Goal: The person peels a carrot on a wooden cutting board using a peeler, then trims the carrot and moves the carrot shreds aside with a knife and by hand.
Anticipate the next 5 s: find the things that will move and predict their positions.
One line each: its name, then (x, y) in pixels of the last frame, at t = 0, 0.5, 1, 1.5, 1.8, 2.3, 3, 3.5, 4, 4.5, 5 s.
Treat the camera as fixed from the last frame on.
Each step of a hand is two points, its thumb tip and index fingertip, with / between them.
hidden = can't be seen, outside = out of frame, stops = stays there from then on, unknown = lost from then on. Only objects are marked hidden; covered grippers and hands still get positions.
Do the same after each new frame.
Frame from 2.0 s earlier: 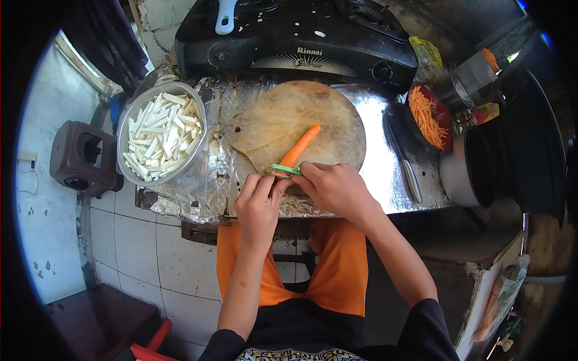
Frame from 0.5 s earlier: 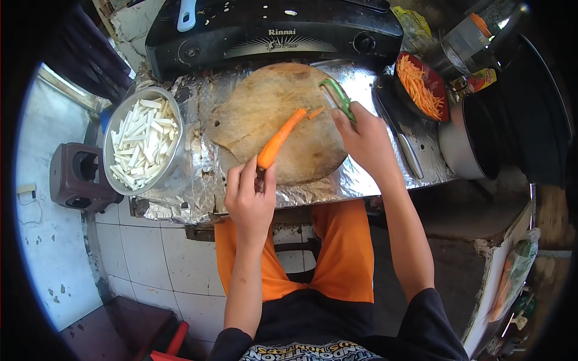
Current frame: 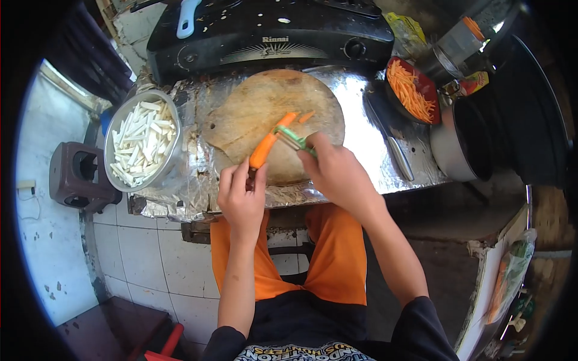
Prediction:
green vegetable peeler: (294, 140) (283, 129) (301, 111) (274, 131) (292, 130) (285, 125) (289, 121) (307, 116) (296, 121) (320, 120) (332, 148)
right hand: (301, 151)/(316, 151) (289, 141)/(304, 145) (307, 124)/(317, 129) (278, 152)/(282, 132) (292, 139)/(294, 130) (293, 139)/(308, 142) (294, 133)/(309, 138) (312, 130)/(321, 141) (302, 132)/(313, 141) (325, 124)/(336, 137) (345, 164)/(351, 159)

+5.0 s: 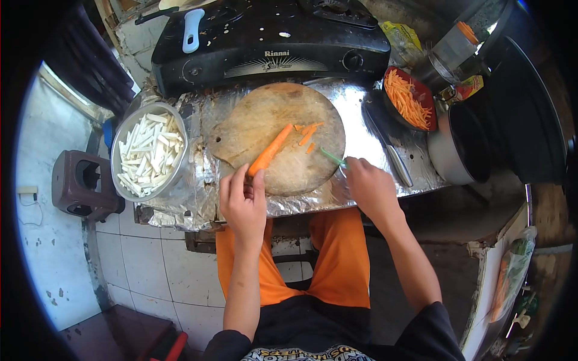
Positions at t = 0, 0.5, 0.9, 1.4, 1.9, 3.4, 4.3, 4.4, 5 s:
green vegetable peeler: (333, 158) (279, 162) (259, 168) (263, 160) (262, 157) (343, 115) (267, 164) (269, 161) (296, 121)
right hand: (346, 173)/(352, 168) (288, 176)/(304, 177) (268, 180)/(286, 184) (270, 171)/(286, 177) (270, 166)/(286, 173) (335, 137)/(345, 143) (274, 173)/(293, 177) (276, 171)/(295, 175) (298, 134)/(312, 143)

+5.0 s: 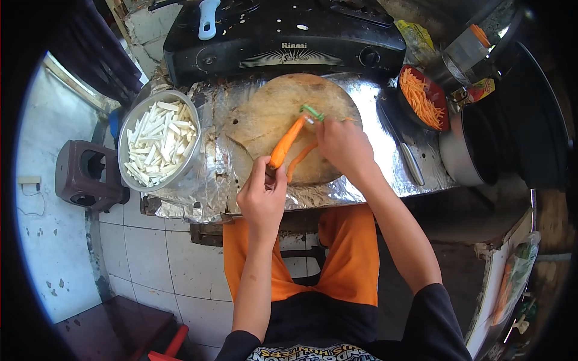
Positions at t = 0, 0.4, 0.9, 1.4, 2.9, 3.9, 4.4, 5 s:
green vegetable peeler: (312, 114) (318, 114) (308, 130) (294, 138) (293, 138) (302, 134) (317, 120) (333, 127)
right hand: (315, 127)/(328, 137) (318, 128)/(329, 124) (312, 139)/(321, 133) (303, 154)/(317, 153) (303, 150)/(316, 154) (309, 144)/(320, 151) (318, 132)/(327, 140) (338, 134)/(352, 141)

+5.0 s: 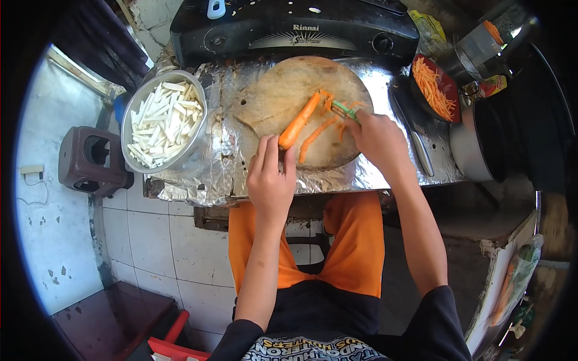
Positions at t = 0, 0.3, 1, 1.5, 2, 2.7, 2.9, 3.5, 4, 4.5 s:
green vegetable peeler: (344, 111) (363, 112) (324, 102) (309, 120) (333, 90) (335, 87) (321, 100) (329, 82) (319, 91) (355, 108)
right hand: (349, 118)/(364, 126) (365, 124)/(374, 128) (330, 112)/(345, 121) (312, 130)/(332, 141) (337, 99)/(350, 110) (336, 96)/(347, 110) (324, 105)/(338, 122) (329, 90)/(336, 109) (322, 104)/(331, 105) (350, 121)/(362, 120)

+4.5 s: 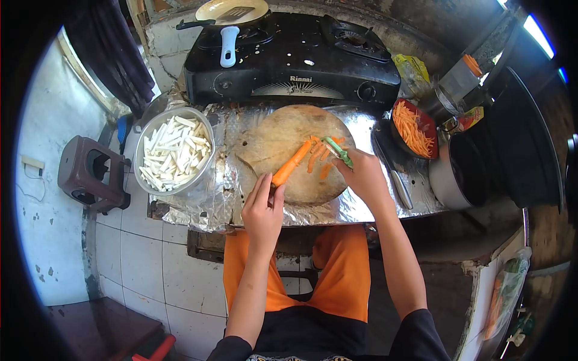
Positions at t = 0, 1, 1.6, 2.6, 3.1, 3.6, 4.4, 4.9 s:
whole orange carrot: (292, 162) (291, 161) (290, 163) (289, 162) (292, 163) (297, 169) (279, 189) (279, 187)
green vegetable peeler: (339, 152) (291, 166) (304, 156) (326, 148) (378, 183) (391, 209) (285, 185) (289, 176)
left hand: (280, 187)/(269, 176) (279, 188)/(269, 176) (279, 187)/(269, 175) (282, 187)/(270, 178) (278, 185)/(271, 178) (279, 167)/(293, 161) (279, 197)/(273, 192) (281, 194)/(274, 189)
right hand: (334, 163)/(344, 162) (298, 175)/(309, 180) (306, 169)/(319, 179) (321, 161)/(330, 159) (367, 196)/(369, 194) (379, 216)/(379, 210) (293, 199)/(307, 202) (295, 188)/(309, 191)

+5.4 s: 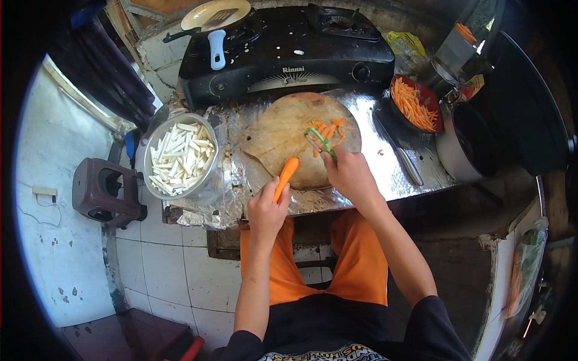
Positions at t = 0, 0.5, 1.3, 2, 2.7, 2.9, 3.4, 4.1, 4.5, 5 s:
whole orange carrot: (284, 179) (286, 179) (287, 174) (284, 178) (280, 174) (280, 172) (281, 170) (283, 165) (284, 165) (278, 165)
green vegetable peeler: (321, 143) (328, 147) (301, 150) (295, 166) (312, 147) (306, 147) (308, 137) (299, 143) (313, 136) (297, 148)
left hand: (287, 186)/(279, 179) (288, 185)/(279, 176) (288, 183)/(281, 175) (285, 185)/(278, 176) (282, 183)/(273, 177) (280, 181)/(273, 177) (280, 179)/(274, 177) (274, 169)/(274, 183) (278, 174)/(277, 179) (274, 175)/(272, 178)
right hand: (324, 155)/(333, 160) (331, 159)/(337, 165) (305, 165)/(318, 171) (302, 177)/(316, 179) (317, 158)/(328, 168) (310, 160)/(322, 166) (314, 148)/(327, 154) (308, 152)/(320, 157) (317, 149)/(329, 154) (306, 159)/(317, 164)

